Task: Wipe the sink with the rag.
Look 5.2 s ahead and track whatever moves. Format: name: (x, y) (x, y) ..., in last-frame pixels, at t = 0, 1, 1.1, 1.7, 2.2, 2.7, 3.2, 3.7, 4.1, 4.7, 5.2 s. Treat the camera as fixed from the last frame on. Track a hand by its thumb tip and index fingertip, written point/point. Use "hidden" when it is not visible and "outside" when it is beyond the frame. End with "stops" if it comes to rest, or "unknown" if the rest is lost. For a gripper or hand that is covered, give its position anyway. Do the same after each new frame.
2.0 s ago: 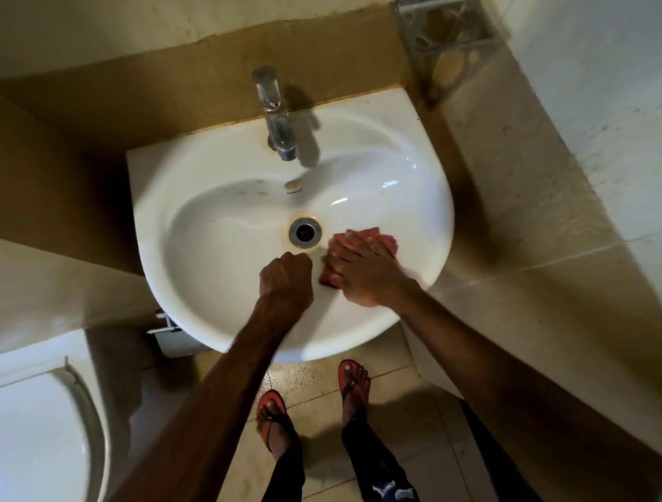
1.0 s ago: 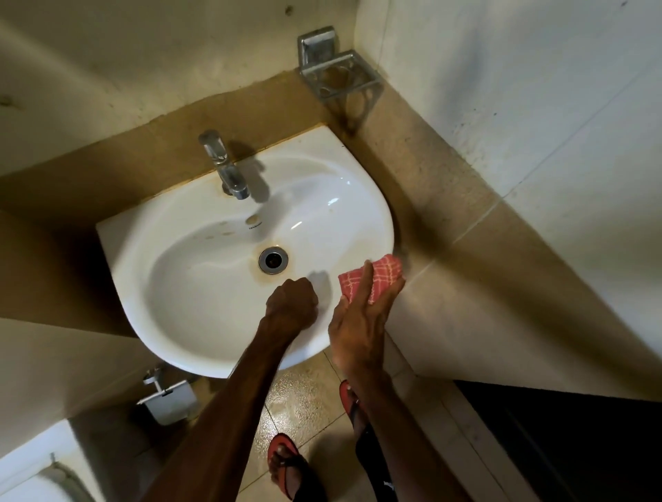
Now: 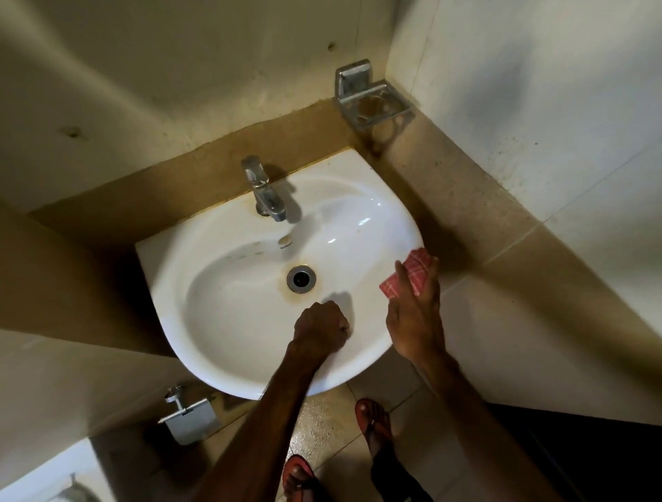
red checked rag: (409, 275) (338, 268) (304, 287) (334, 258) (272, 298) (219, 299) (215, 340) (230, 288) (271, 349) (297, 345) (288, 292)
left hand: (345, 327)/(342, 322) (281, 325)/(279, 317) (267, 317)/(265, 309) (209, 318)/(215, 294) (190, 336)/(196, 296) (178, 329)/(173, 296) (178, 333)/(175, 298) (186, 330)/(178, 297) (194, 335)/(186, 300) (234, 343)/(226, 303) (244, 345)/(244, 320)
right hand: (390, 304)/(397, 264) (334, 294)/(319, 261) (294, 312)/(283, 279) (322, 283)/(319, 248) (264, 315)/(258, 296) (203, 314)/(204, 284) (215, 353)/(205, 319) (206, 312)/(228, 274) (258, 369)/(252, 337) (287, 364)/(278, 330) (270, 318)/(273, 282)

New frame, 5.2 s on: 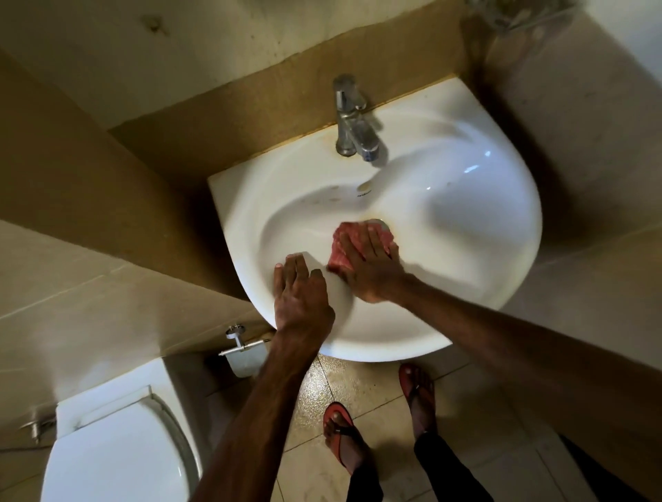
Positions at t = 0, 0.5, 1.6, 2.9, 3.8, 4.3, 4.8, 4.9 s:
red checked rag: (361, 246) (379, 230) (423, 229) (508, 207) (416, 194) (463, 168) (400, 212) (428, 199)
left hand: (316, 296)/(315, 270) (334, 291)/(336, 273) (381, 282)/(378, 268) (435, 261)/(433, 242) (374, 262)/(374, 243) (387, 267)/(384, 245) (386, 256)/(379, 226) (390, 255)/(389, 228)
right hand: (340, 271)/(345, 233) (361, 253)/(362, 216) (412, 262)/(398, 216) (499, 245)/(508, 186) (400, 234)/(401, 199) (475, 200)/(445, 175) (409, 239)/(383, 219) (442, 223)/(405, 203)

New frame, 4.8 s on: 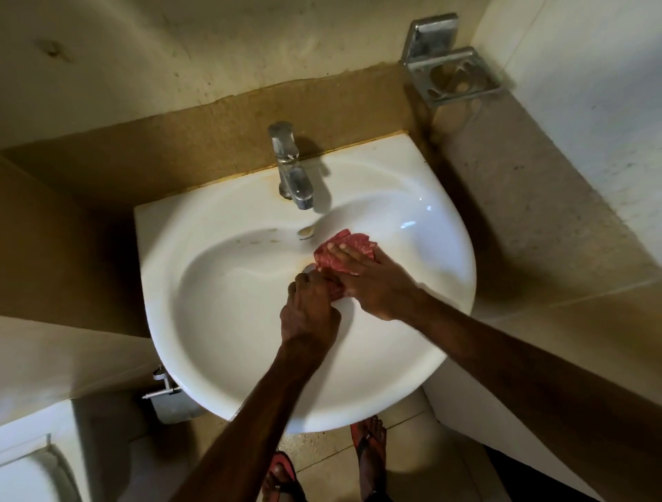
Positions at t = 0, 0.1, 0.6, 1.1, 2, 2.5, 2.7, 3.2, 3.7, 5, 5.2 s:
red checked rag: (343, 258) (371, 247) (448, 248) (406, 158) (416, 181) (397, 158) (395, 179) (368, 184) (348, 195) (339, 169) (351, 167)
left hand: (321, 305)/(318, 272) (326, 305)/(329, 275) (377, 282)/(378, 248) (366, 228)/(363, 181) (362, 229)/(367, 176) (342, 260)/(334, 214) (308, 267)/(299, 230) (272, 261)/(265, 208) (268, 258)/(265, 203) (266, 246)/(281, 204) (265, 243)/(282, 203)
right hand: (351, 287)/(326, 263) (384, 274)/(348, 250) (440, 288)/(439, 233) (399, 176)/(402, 145) (414, 203)/(416, 167) (389, 182)/(383, 145) (392, 202)/(379, 168) (367, 211)/(351, 174) (339, 218)/(329, 180) (318, 192)/(315, 158) (350, 186)/(334, 156)

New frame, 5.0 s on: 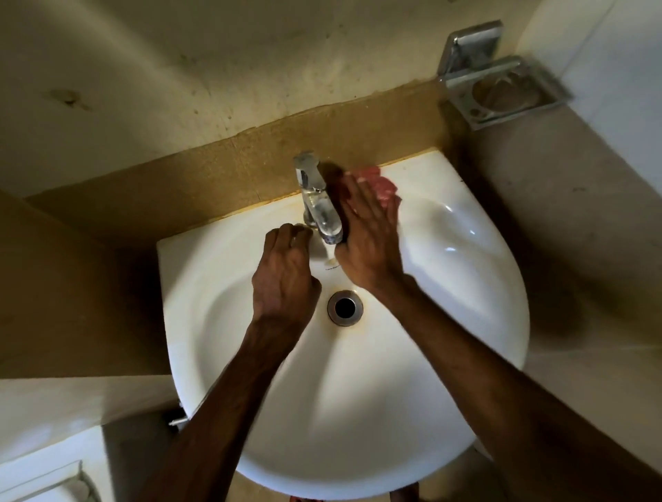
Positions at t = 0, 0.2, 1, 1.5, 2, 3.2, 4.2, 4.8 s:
red checked rag: (367, 195) (380, 193) (457, 190) (440, 204) (449, 225) (388, 231) (320, 280) (349, 264)
left hand: (291, 281)/(306, 234) (290, 277)/(307, 233) (292, 280)/(310, 229) (294, 281)/(311, 229) (302, 281)/(314, 231) (283, 267)/(309, 230) (293, 269)/(311, 234) (260, 269)/(293, 239)
right hand: (345, 221)/(341, 184) (380, 212)/(361, 181) (458, 208)/(465, 172) (446, 228)/(427, 195) (435, 260)/(451, 208) (367, 262)/(387, 223) (301, 264)/(331, 242) (326, 267)/(367, 244)

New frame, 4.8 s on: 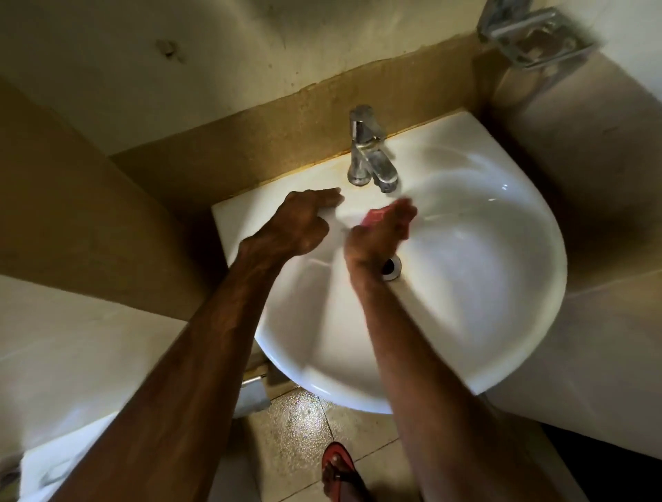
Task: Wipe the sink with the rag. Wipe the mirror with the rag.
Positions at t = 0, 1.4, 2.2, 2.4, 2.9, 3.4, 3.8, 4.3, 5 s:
red checked rag: (386, 220) (425, 201) (358, 276) (380, 314) hidden hidden hidden hidden hidden
left hand: (309, 226)/(335, 198) (322, 243)/(342, 188) (355, 261)/(343, 267) (366, 334)/(365, 317) unknown
right hand: (365, 224)/(402, 201) (419, 206)/(429, 176) (363, 291)/(356, 254) (380, 328)/(360, 298) unknown

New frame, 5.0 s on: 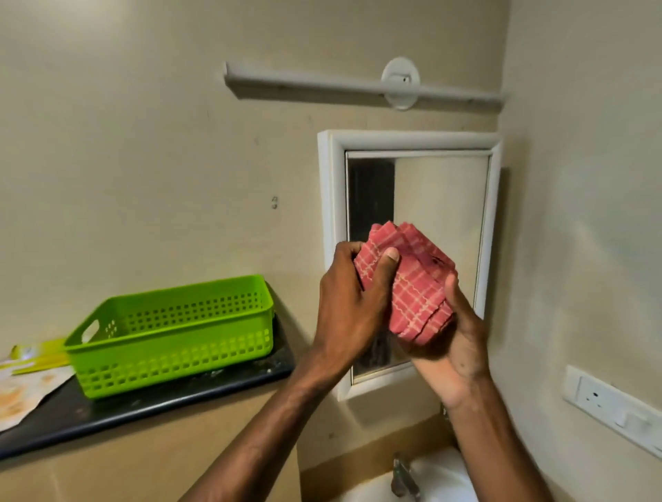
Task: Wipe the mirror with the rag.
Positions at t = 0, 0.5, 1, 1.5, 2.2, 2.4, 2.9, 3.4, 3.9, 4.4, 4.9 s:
red checked rag: (407, 282) (446, 151) (366, 146) (336, 157) (443, 156) (476, 156) (426, 157) (357, 174) (458, 188) (438, 196) (368, 190)
left hand: (393, 252)/(377, 253) (342, 181)/(318, 158) (337, 195)/(321, 178) (328, 189)/(312, 158) (345, 193)/(318, 132) (345, 192)/(317, 132) (343, 185)/(318, 132) (327, 165)/(318, 140) (338, 180)/(316, 153) (336, 180)/(313, 153) (329, 187)/(317, 160)
right hand: (444, 277)/(402, 260) (423, 159)/(443, 135) (338, 166)/(354, 116) (312, 175)/(328, 128) (429, 165)/(449, 130) (469, 160)/(485, 130) (411, 162)/(436, 134) (340, 197)/(345, 154) (451, 195)/(467, 163) (426, 203)/(447, 174) (349, 208)/(362, 173)

